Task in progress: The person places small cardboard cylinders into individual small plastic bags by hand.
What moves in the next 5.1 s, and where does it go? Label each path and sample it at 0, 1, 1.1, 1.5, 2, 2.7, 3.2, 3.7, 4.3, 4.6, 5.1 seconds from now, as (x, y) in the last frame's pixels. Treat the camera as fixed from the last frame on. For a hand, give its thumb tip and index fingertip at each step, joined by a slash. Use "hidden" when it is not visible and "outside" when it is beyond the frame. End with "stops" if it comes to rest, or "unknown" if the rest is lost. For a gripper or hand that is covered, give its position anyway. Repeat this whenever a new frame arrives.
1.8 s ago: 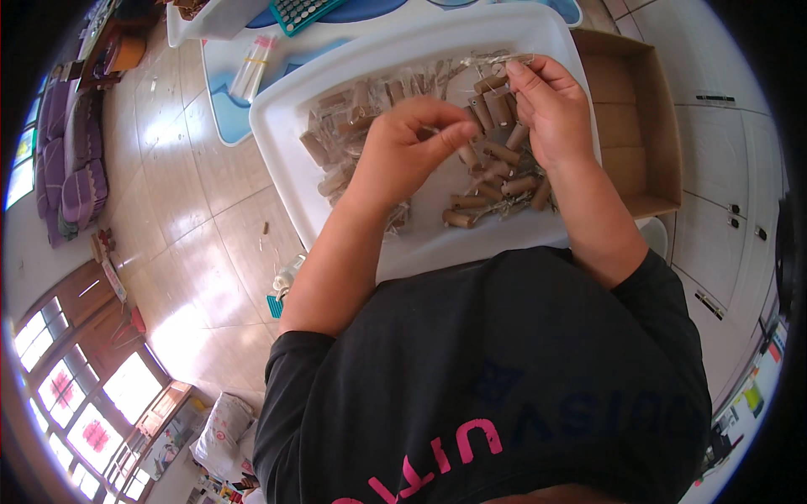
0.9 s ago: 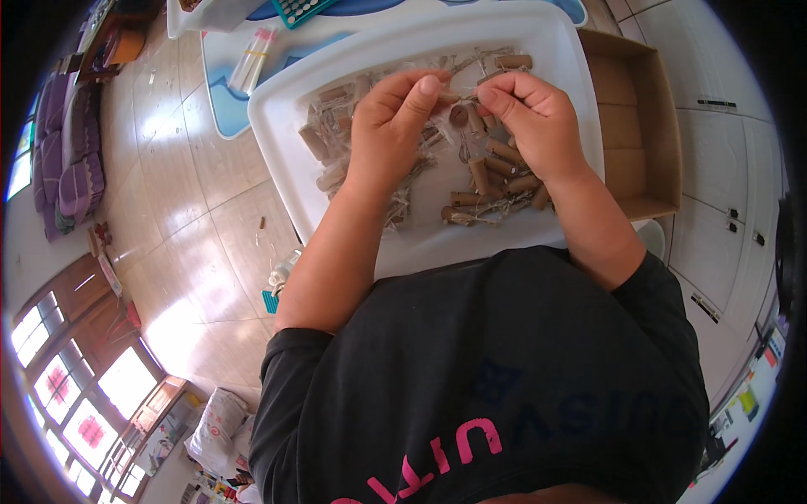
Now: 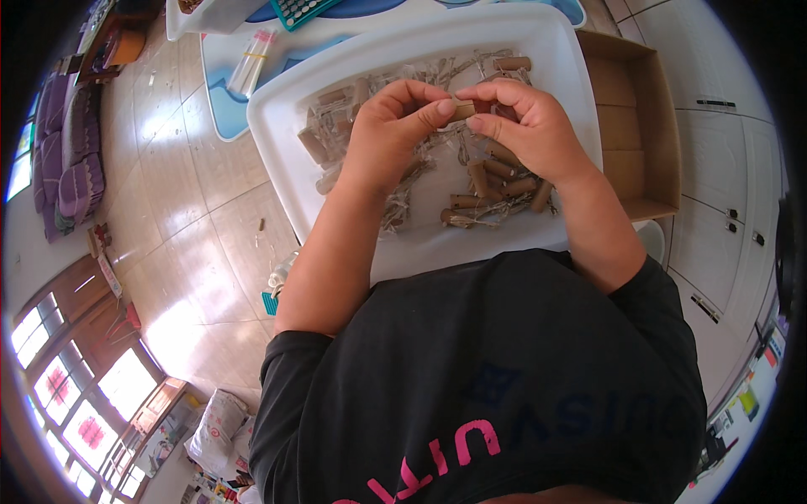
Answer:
brown cardboard cylinder with string: (459, 111) (451, 93) (454, 91) (454, 96) (450, 94) (461, 97) (475, 98) (459, 106) (507, 61) (479, 82) (453, 116)
small clear plastic bag: hidden hidden hidden hidden hidden hidden hidden (236, 101) (418, 117) (428, 125) (444, 128)
left hand: (447, 103)/(446, 99) (424, 87)/(438, 82) (424, 86)/(439, 82) (422, 86)/(440, 88) (417, 85)/(434, 83) (427, 88)/(440, 88) (245, 65)/(224, 68) (229, 92)/(229, 94) (399, 103)/(394, 106) (417, 115)/(411, 117) (444, 135)/(443, 124)
right hand: (473, 123)/(461, 96) (484, 96)/(480, 97) (486, 99)/(480, 103) (479, 109)/(480, 100) (481, 108)/(481, 103) (478, 111)/(473, 76) (487, 100)/(481, 87) (476, 107)/(470, 91) (523, 76)/(523, 48) (494, 96)/(494, 71) (476, 108)/(469, 91)

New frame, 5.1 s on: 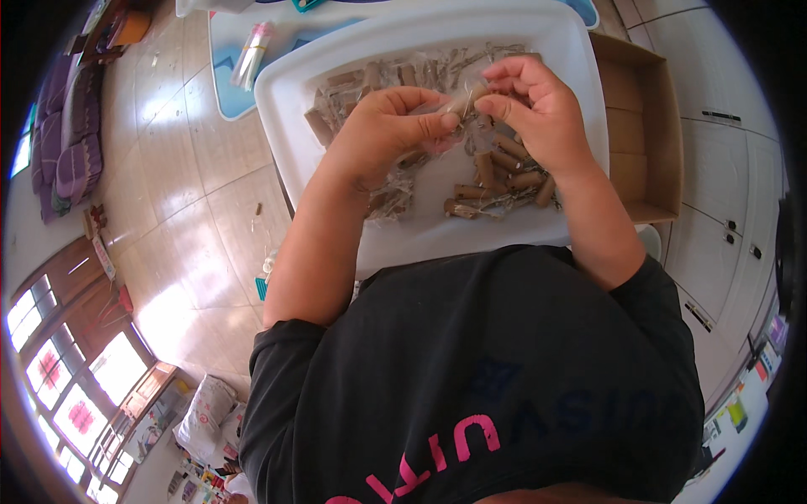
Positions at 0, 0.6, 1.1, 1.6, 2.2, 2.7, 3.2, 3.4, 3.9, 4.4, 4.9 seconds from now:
brown cardboard cylinder with string: (464, 105) (450, 121) (446, 125) (475, 144) (450, 122) (458, 121) (457, 125) (456, 125) (456, 125) (455, 126) (421, 114)
small clear plastic bag: (454, 116) (452, 121) (453, 116) (482, 133) (457, 118) (464, 119) (464, 122) (464, 123) (462, 122) (461, 125) (423, 118)
left hand: (454, 122)/(452, 112) (452, 101)/(456, 89) (451, 93)/(458, 87) (476, 112)/(483, 107) (438, 84)/(443, 78) (431, 85)/(441, 82) (432, 91)/(448, 91) (436, 95)/(452, 94) (425, 88)/(443, 87) (434, 94)/(445, 80) (364, 66)/(359, 38)
right hand: (487, 99)/(481, 82) (477, 106)/(476, 98) (490, 94)/(493, 87) (505, 77)/(503, 80) (482, 93)/(478, 92) (491, 90)/(486, 92) (516, 61)/(481, 97) (521, 58)/(486, 93) (483, 97)/(484, 90) (485, 83)/(478, 97) (547, 46)/(529, 59)

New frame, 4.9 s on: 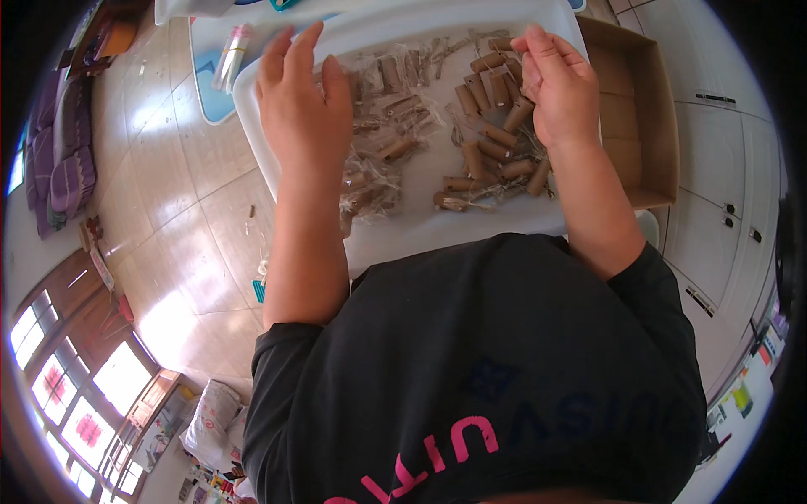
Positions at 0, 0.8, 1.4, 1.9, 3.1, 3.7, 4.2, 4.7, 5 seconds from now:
brown cardboard cylinder with string: (473, 160) (436, 74) (427, 85) (429, 99) (429, 96) (427, 116) (446, 80) (446, 90) (474, 50)
small clear plastic bag: hidden hidden hidden hidden hidden hidden hidden (206, 107) (391, 99)
left hand: (340, 61)/(333, 34) (429, 91)/(428, 70) (474, 104)/(446, 51) (432, 68)/(437, 83) (421, 95)/(423, 78) (418, 103)/(419, 87) (221, 71)/(205, 86) (201, 105)/(203, 103) (364, 90)/(360, 96)
right hand: (530, 29)/(512, 44) (521, 39)/(490, 52) (497, 50)/(497, 59) (477, 77)/(474, 58) (483, 80)/(480, 77) (449, 108)/(438, 89) (459, 87)/(455, 73) (458, 96)/(455, 78) (484, 68)/(490, 41)

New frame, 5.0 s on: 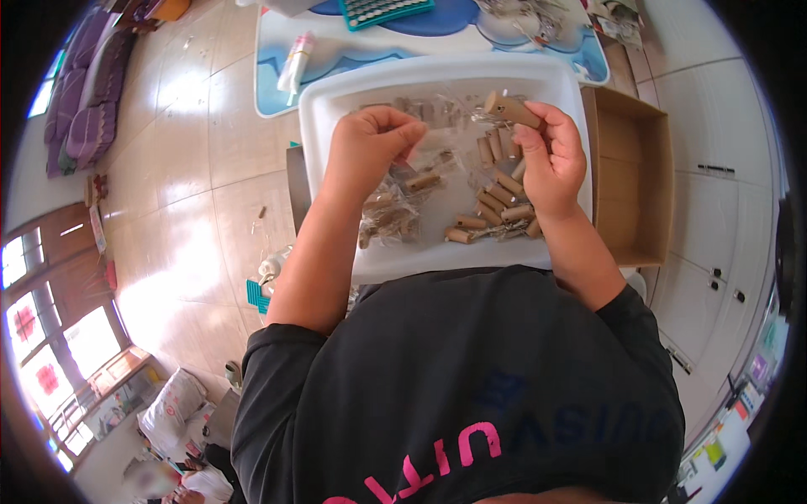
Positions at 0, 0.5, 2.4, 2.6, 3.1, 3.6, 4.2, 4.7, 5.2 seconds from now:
brown cardboard cylinder with string: (513, 111) (494, 123) (458, 163) (462, 162) (479, 178) (459, 159) (469, 163) (461, 163) (459, 160)
small clear plastic bag: (435, 136) (452, 149) (463, 162) (467, 158) (485, 174) (466, 157) (474, 160) (468, 162) (466, 158)
left hand: (415, 123)/(410, 127) (444, 141)/(439, 140) (466, 138)/(470, 134) (465, 135)/(475, 133) (483, 157)/(493, 154) (454, 130)/(461, 123) (451, 132)/(459, 126) (439, 132)/(450, 130) (445, 138)/(457, 137)
right hand: (517, 126)/(526, 105) (502, 136)/(509, 119) (486, 149)/(479, 142) (490, 137)/(491, 126) (507, 125)/(502, 130) (492, 132)/(486, 136) (494, 137)/(488, 136) (491, 139)/(485, 137) (504, 124)/(479, 138)

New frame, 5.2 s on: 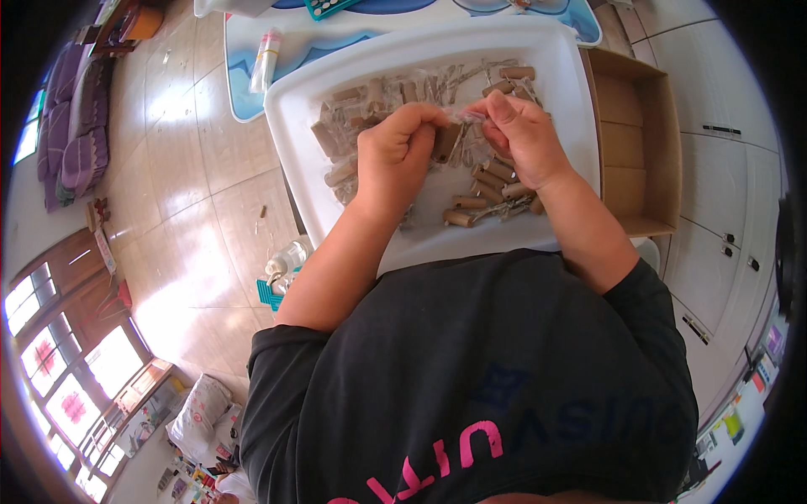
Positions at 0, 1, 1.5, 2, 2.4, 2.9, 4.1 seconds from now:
brown cardboard cylinder with string: (446, 141) (385, 142) stops
small clear plastic bag: (454, 139) (389, 142) stops
brown cardboard cylinder with string: hidden hidden (453, 130) (438, 127) (455, 118) (446, 118) (498, 132)
left hand: (427, 121)/(439, 118) (454, 149)/(471, 139) (467, 139)/(465, 126) (477, 127)/(464, 98) (470, 134)/(465, 112) (464, 119)/(459, 101) (497, 140)/(496, 125)
right hand: (488, 98)/(465, 115) (544, 66)/(527, 67) (513, 93)/(498, 95) (489, 112)/(486, 109) (524, 82)/(517, 86) (518, 92)/(512, 101) (514, 89)/(504, 90)

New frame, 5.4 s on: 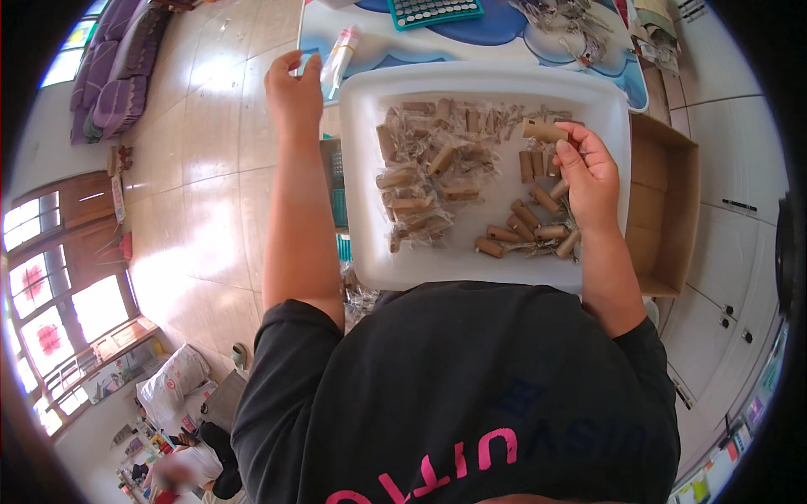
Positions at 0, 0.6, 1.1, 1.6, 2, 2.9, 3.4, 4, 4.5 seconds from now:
brown cardboard cylinder with string: (545, 131) (553, 124) (554, 125) (522, 152) (508, 166) (499, 176) (513, 187) (502, 174) (505, 172)
small clear plastic bag: hidden (352, 96) (492, 151) (491, 163) (497, 171) (501, 172) (516, 183) (506, 172) (512, 170)
left hand: (326, 56)/(310, 52) (338, 78)/(337, 77) (481, 144)/(474, 140) (497, 159)/(493, 152) (502, 171)/(503, 158) (504, 148)/(511, 147) (524, 160)/(525, 156) (510, 153)/(517, 148) (503, 143)/(507, 139)
right hand: (559, 144)/(556, 126) (562, 141)/(566, 121) (565, 146)/(575, 127) (544, 160)/(542, 139) (528, 171)/(520, 152) (525, 162)/(520, 155) (528, 158)/(529, 147) (610, 125)/(598, 124) (528, 153)/(525, 150)

